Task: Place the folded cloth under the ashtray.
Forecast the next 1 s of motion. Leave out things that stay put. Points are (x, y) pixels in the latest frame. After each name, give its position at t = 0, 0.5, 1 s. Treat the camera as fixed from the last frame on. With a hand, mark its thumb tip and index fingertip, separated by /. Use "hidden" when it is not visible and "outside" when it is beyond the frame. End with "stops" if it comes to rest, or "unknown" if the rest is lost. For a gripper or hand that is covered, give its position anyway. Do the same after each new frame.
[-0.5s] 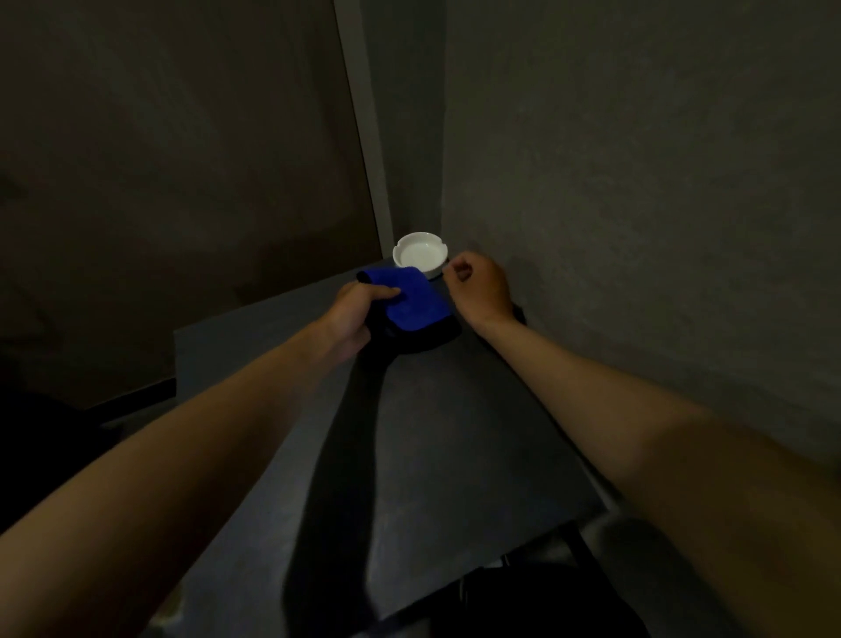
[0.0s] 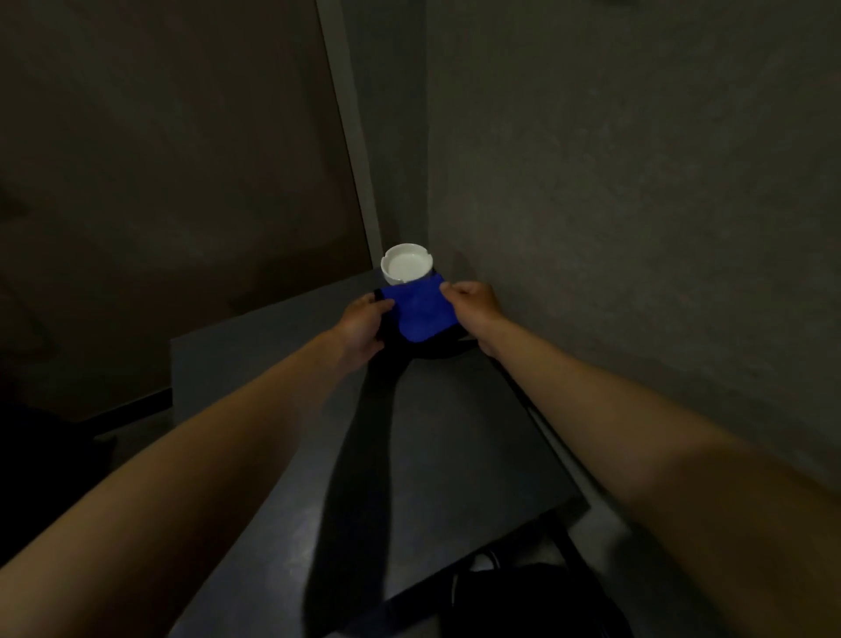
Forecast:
left hand: (393, 306)/(397, 298) (405, 321)/(388, 291) (424, 320)/(404, 295)
right hand: (445, 283)/(437, 297) (442, 296)/(449, 291) (433, 308)/(439, 280)

